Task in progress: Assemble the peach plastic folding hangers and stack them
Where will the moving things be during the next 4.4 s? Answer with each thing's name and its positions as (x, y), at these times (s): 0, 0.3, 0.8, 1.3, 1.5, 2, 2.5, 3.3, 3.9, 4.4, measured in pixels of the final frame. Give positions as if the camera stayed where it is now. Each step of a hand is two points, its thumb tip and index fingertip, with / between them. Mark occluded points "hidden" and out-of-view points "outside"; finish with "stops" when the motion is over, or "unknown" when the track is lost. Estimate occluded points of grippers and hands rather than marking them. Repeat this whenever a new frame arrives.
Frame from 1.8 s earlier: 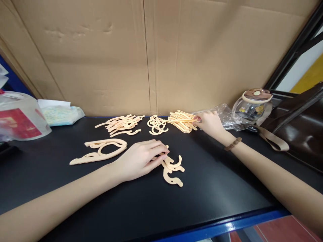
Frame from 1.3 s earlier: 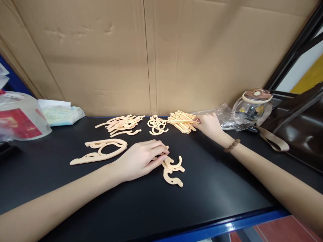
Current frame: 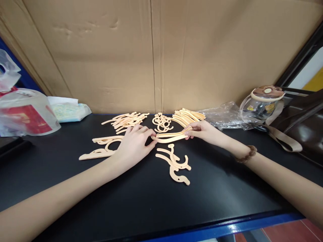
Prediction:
peach curved hanger arm: (171, 135) (170, 138) (170, 133) (175, 120) (187, 133) (179, 123) (172, 141) (170, 141) stops
left hand: (157, 139)/(155, 139) (157, 140)/(155, 137) (160, 137)/(159, 132) (165, 138)/(161, 143) (173, 151)/(169, 154) (160, 138)/(157, 134) (162, 144)/(167, 136) (162, 143)/(159, 141) stops
right hand: (185, 133)/(183, 136) (184, 135)/(183, 140) (183, 128)/(183, 130) (180, 145)/(170, 135) (177, 150)/(172, 148) (184, 126)/(183, 131) (179, 136)/(177, 142) (178, 143)/(175, 139) (179, 143)/(176, 141) (180, 141)/(180, 140)

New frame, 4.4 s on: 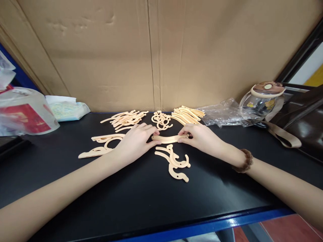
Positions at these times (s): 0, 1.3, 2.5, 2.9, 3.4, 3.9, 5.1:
peach curved hanger arm: (169, 138) (170, 137) (164, 132) (165, 131) (168, 134) (169, 137) (162, 124)
peach curved hanger arm: (169, 141) (170, 140) (166, 138) (166, 138) (166, 138) (169, 141) (155, 139)
peach plastic hanger hook: (177, 162) (177, 162) (177, 162) (177, 162) (177, 162) (177, 162) (184, 135)
left hand: (161, 142)/(158, 137) (160, 140)/(158, 139) (150, 130)/(153, 133) (149, 133)/(157, 135) (155, 135)/(158, 136) (160, 142)/(161, 142) (157, 124)/(156, 121)
right hand: (179, 139)/(179, 138) (182, 138)/(182, 137) (183, 130)/(180, 132) (183, 131)/(179, 130) (179, 139)/(180, 132) (178, 140)/(181, 136) (188, 137)/(188, 140)

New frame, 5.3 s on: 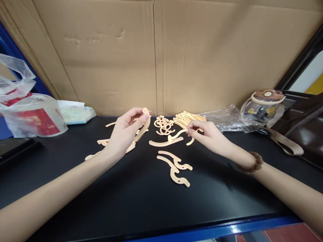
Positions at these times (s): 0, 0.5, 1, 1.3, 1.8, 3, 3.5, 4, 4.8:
peach curved hanger arm: (143, 128) (152, 146) (156, 152) (156, 153) (156, 154) (146, 155) hidden hidden (153, 147)
peach plastic hanger hook: (185, 132) (179, 132) (178, 135) (178, 134) (184, 131) (180, 149) (180, 149) (181, 148) (172, 120)
left hand: (150, 113)/(150, 116) (174, 140)/(170, 154) (175, 150)/(159, 157) (173, 151)/(161, 154) (175, 153)/(160, 159) (172, 164)/(158, 173) unknown
right hand: (189, 131)/(190, 137) (184, 130)/(180, 131) (180, 135)/(182, 139) (177, 139)/(182, 144) (179, 139)/(178, 141) (174, 159)/(182, 164) (174, 160)/(180, 165) (172, 158)/(179, 164) (178, 139)/(180, 146)

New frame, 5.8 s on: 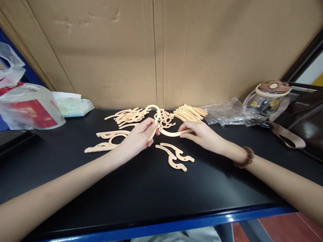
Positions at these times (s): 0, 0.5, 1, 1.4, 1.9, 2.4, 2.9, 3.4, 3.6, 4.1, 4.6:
peach curved hanger arm: (149, 138) (145, 142) (146, 146) (147, 147) (149, 151) (148, 150) (148, 150) (145, 146) (145, 144) (156, 124) (158, 121)
peach curved hanger arm: (175, 134) (181, 129) (180, 132) (182, 132) (183, 136) (182, 138) (181, 139) (178, 138) (178, 136) (186, 119) (191, 112)
peach plastic hanger hook: (157, 111) (163, 113) (164, 116) (171, 119) (175, 124) (175, 124) (170, 121) (163, 117) (161, 116) (172, 94) (176, 97)
left hand: (160, 123)/(159, 132) (162, 125)/(166, 130) (165, 129)/(168, 129) (168, 133)/(171, 135) (171, 138)/(174, 139) (170, 140)/(173, 138) (170, 141)/(167, 141) (166, 136)/(162, 136) (165, 134)/(161, 133) (160, 127)/(160, 123) (156, 125)/(153, 133)
right hand: (181, 135)/(180, 135) (185, 130)/(184, 129) (184, 134)/(182, 131) (185, 134)/(182, 131) (186, 137)/(183, 134) (186, 139)/(182, 136) (185, 138)/(181, 136) (181, 137)/(179, 135) (180, 136)/(178, 134) (188, 119)/(190, 118) (196, 114)/(195, 111)

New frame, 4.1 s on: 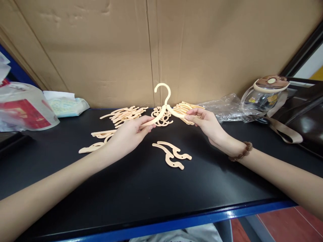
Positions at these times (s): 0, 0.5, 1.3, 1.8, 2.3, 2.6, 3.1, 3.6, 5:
peach curved hanger arm: (152, 122) (154, 119) (186, 121) (183, 126) (180, 125) (179, 129) (175, 133) (175, 136) (176, 141)
peach curved hanger arm: (183, 116) (189, 110) (234, 134) (226, 132) (226, 133) (220, 136) (215, 133) (214, 133) (218, 132)
peach plastic hanger hook: (168, 91) (173, 94) (219, 96) (212, 100) (212, 102) (207, 105) (202, 104) (198, 106) (192, 120)
peach notched hanger end piece: (175, 151) (175, 151) (175, 151) (171, 154) (154, 132) (153, 136) (152, 138) (153, 142) (153, 142)
left hand: (156, 125)/(157, 121) (152, 123)/(150, 131) (164, 135)/(165, 130) (183, 160)/(178, 158) (162, 134)/(159, 137) (158, 137)/(154, 138) (157, 136)/(152, 144) (166, 142)/(154, 147) (164, 146)/(165, 138)
right hand: (185, 116)/(188, 115) (193, 111)/(192, 108) (181, 125)/(177, 121) (180, 128)/(177, 126) (178, 128)/(175, 127) (175, 132)/(173, 132) (173, 137)/(171, 135) (174, 140)/(171, 137) (173, 146)/(168, 143)

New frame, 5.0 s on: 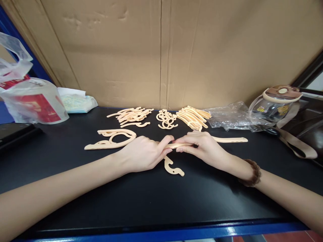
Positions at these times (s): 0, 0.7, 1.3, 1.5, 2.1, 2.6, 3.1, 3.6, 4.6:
peach curved hanger arm: (181, 145) (178, 133) (182, 132) (182, 136) (178, 140) (179, 136) (165, 147) (166, 148) (150, 158)
peach curved hanger arm: (226, 140) (222, 130) (219, 125) (218, 123) (219, 126) (217, 124) (205, 142) (189, 147) (174, 153)
peach plastic hanger hook: (198, 125) (210, 112) (203, 112) (201, 111) (194, 111) (193, 108) (174, 130) (176, 140) (161, 147)
peach notched hanger end piece: (157, 144) (147, 115) (156, 124) (157, 128) (169, 119) hidden hidden hidden hidden
left hand: (168, 149)/(169, 141) (149, 129)/(161, 128) (159, 134)/(169, 131) (158, 136)/(167, 135) (166, 142)/(173, 132) (159, 141)/(176, 143) (161, 137)/(171, 121) (174, 148)/(169, 138) (156, 138)/(161, 141)
right hand: (178, 150)/(172, 146) (186, 135)/(185, 128) (193, 122)/(196, 121) (192, 123)/(196, 119) (194, 128)/(190, 112) (193, 131)/(185, 124) (184, 145)/(179, 149) (185, 143)/(171, 138) (196, 136)/(193, 141)

